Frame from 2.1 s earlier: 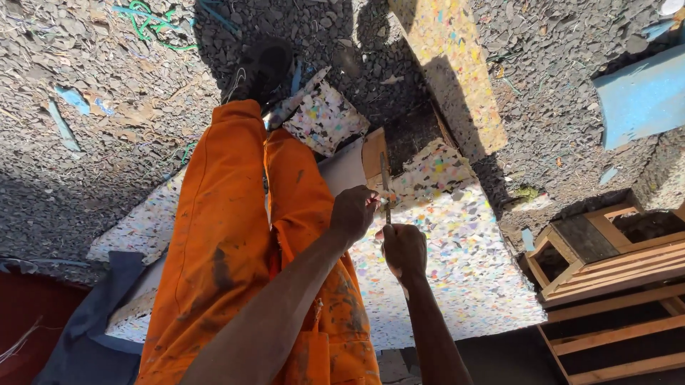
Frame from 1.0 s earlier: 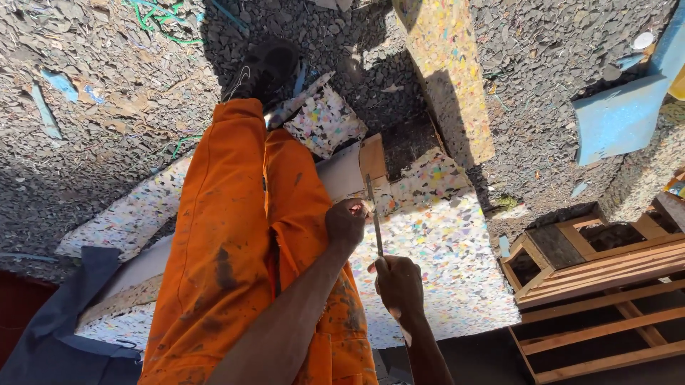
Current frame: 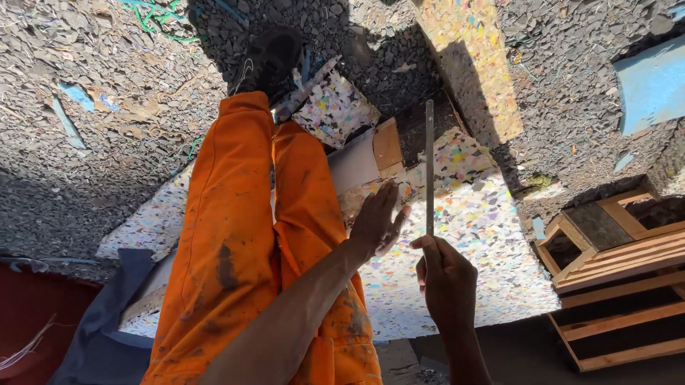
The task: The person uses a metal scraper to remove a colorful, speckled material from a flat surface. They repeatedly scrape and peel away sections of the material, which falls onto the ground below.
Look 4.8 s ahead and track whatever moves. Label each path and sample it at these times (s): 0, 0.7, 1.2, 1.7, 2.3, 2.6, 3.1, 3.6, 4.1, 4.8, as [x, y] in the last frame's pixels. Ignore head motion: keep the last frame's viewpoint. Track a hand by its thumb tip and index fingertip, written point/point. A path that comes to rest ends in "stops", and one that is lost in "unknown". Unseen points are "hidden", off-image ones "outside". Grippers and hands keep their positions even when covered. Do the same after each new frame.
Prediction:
long thin metal saw blade: [430, 171] [408, 207] [387, 189] [393, 235] [381, 215] [383, 238] [384, 212] [374, 212] [374, 213] [363, 247]
left hand: [400, 201]/[381, 168] [371, 168]/[365, 154] [385, 210]/[387, 208] [385, 207]/[383, 203] [373, 202]/[374, 202] [369, 202]/[368, 203] [369, 202]/[365, 199] [363, 198]/[363, 201] [357, 198]/[351, 197] [359, 220]/[356, 209]
right hand: [424, 241]/[408, 254] [411, 253]/[414, 237] [402, 229]/[400, 214] [406, 275]/[403, 254] [390, 255]/[389, 239] [385, 285]/[384, 266] [379, 258]/[381, 243] [379, 257]/[381, 241] [371, 252]/[371, 237] [347, 291]/[357, 280]

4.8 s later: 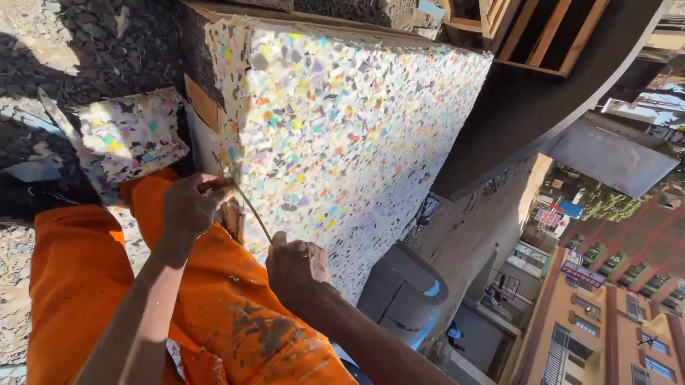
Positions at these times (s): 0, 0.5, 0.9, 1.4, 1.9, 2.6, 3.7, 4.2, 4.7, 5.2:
long thin metal saw blade: [252, 209] [237, 171] [214, 151] [197, 147] [201, 164] [229, 171] [222, 162] [222, 144] [204, 138] [214, 142]
left hand: [235, 188]/[224, 183] [207, 194]/[207, 189] [212, 172]/[201, 165] [222, 156]/[220, 153] [231, 179]/[213, 171] [226, 188]/[223, 183] [238, 159]/[229, 155] [233, 153]/[226, 155] [227, 153]/[225, 154] [201, 168]/[188, 168]
right hand: [279, 252]/[279, 235] [273, 234]/[277, 215] [252, 197]/[262, 194] [246, 182]/[258, 183] [251, 211]/[263, 213] [252, 238]/[257, 247] [242, 224]/[245, 246] [253, 216]/[260, 234] [237, 205]/[246, 225] [240, 210]/[247, 230]

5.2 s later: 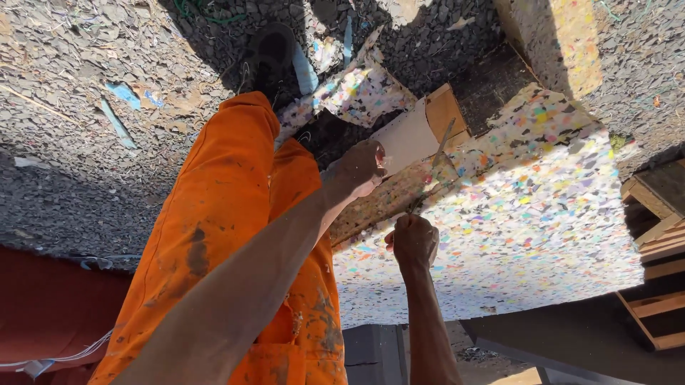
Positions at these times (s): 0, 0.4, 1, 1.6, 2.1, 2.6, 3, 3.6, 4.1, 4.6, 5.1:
long thin metal saw blade: [433, 168] [422, 152] [413, 178] [404, 202] [400, 201] [398, 192] [395, 197] [398, 184] [394, 183] [390, 177] [390, 166]
small speckled foam offcut: hidden [410, 181] [400, 182] [399, 174] [391, 170] [386, 167] [384, 166] [380, 166] [372, 167] [365, 169] [361, 167]
left hand: [386, 164]/[376, 156] [401, 157]/[398, 154] [393, 170]/[382, 185] [391, 172]/[391, 173] [374, 168]/[374, 171] [370, 164]/[369, 170] [365, 160]/[367, 162] [352, 178]/[352, 172] [347, 174]/[347, 174] [340, 170]/[342, 162] [333, 167]/[333, 169]
right hand: [398, 222]/[386, 238] [400, 209]/[389, 229] [387, 230]/[381, 248] [395, 253]/[387, 268] [392, 253]/[383, 269] [387, 247]/[380, 263] [383, 251]/[375, 265] [391, 239]/[385, 256] [391, 236]/[386, 254] [384, 226]/[382, 244] [373, 221]/[363, 240]

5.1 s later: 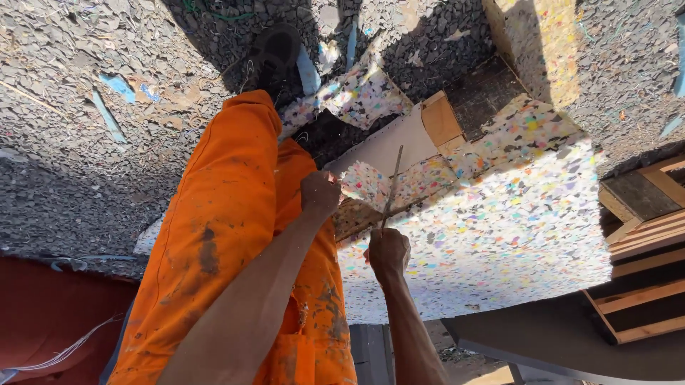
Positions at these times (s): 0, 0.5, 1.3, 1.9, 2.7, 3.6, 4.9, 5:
long thin metal saw blade: [393, 187] [395, 177] [390, 167] [395, 194] [455, 249] [488, 164] [477, 165] [481, 183]
small speckled foam offcut: [365, 185] [361, 179] [355, 170] [288, 75] [367, 45] stops
left hand: [337, 183]/[336, 185] [336, 179]/[335, 175] [324, 162]/[327, 167] [297, 126]/[276, 88] [424, 161]/[404, 124] [411, 157]/[408, 150] [427, 177]/[426, 179] [434, 175]/[434, 181]
right hand: [375, 237]/[366, 254] [368, 229]/[362, 239] [352, 219]/[357, 217] [346, 254]/[346, 261] [392, 279]/[380, 277] [484, 216]/[487, 202] [492, 208]/[481, 193] [498, 226]/[487, 210]

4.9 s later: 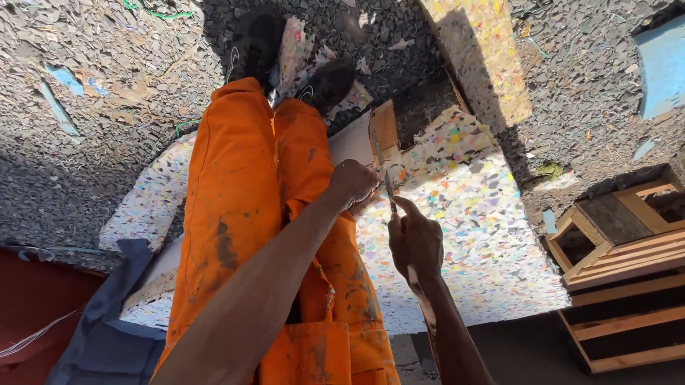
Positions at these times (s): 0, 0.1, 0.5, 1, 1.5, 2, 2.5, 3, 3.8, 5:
long thin metal saw blade: [385, 174] [386, 192] [380, 181] [379, 197] [392, 181] [388, 207] [384, 193] [345, 218] [401, 157] [360, 184]
left hand: [366, 186]/[365, 188] [369, 183]/[369, 190] [370, 185]/[374, 191] [365, 182]/[368, 185] [378, 198]/[377, 184] [379, 187]/[383, 191] [380, 189]/[372, 190] [360, 175]/[351, 176] [374, 176]/[369, 184] [362, 170]/[358, 169]
right hand: [396, 219]/[391, 203] [398, 238]/[393, 220] [394, 225]/[387, 209] [396, 244]/[389, 227] [402, 238]/[400, 218] [387, 265]/[392, 242] [359, 254]/[357, 249] [314, 266]/[311, 264] [353, 221]/[359, 220] [304, 249]/[309, 256]

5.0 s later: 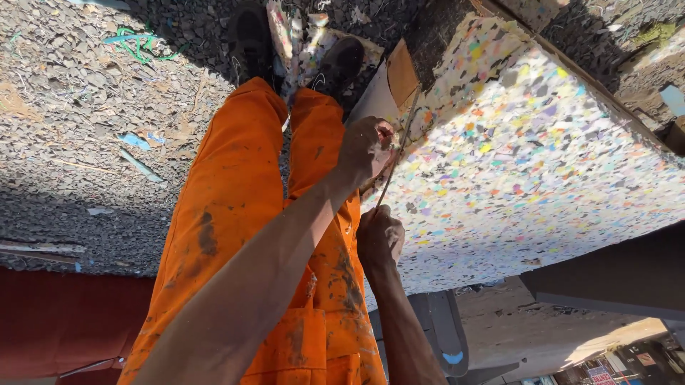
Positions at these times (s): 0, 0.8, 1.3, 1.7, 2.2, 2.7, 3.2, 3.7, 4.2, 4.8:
long thin metal saw blade: [399, 150] [370, 187] [425, 146] [471, 119] [419, 122] [403, 147] [400, 165] [384, 180] [372, 173] [398, 140]
left hand: [394, 136]/[390, 136] [360, 105]/[353, 110] [375, 134]/[385, 93] [364, 123]/[369, 105] [410, 146]/[412, 141] [411, 146]/[407, 138] [408, 145]/[415, 135] [388, 147]/[393, 143] [374, 124]/[363, 101] [402, 133]/[406, 136]
right hand: [363, 231]/[369, 236] [357, 244]/[360, 255] [393, 214]/[386, 222] [423, 201]/[416, 204] [418, 175]/[420, 185] [424, 191]/[430, 204] [415, 202]/[420, 214] [390, 230]/[391, 242] [381, 223]/[384, 230] [405, 187]/[411, 200]

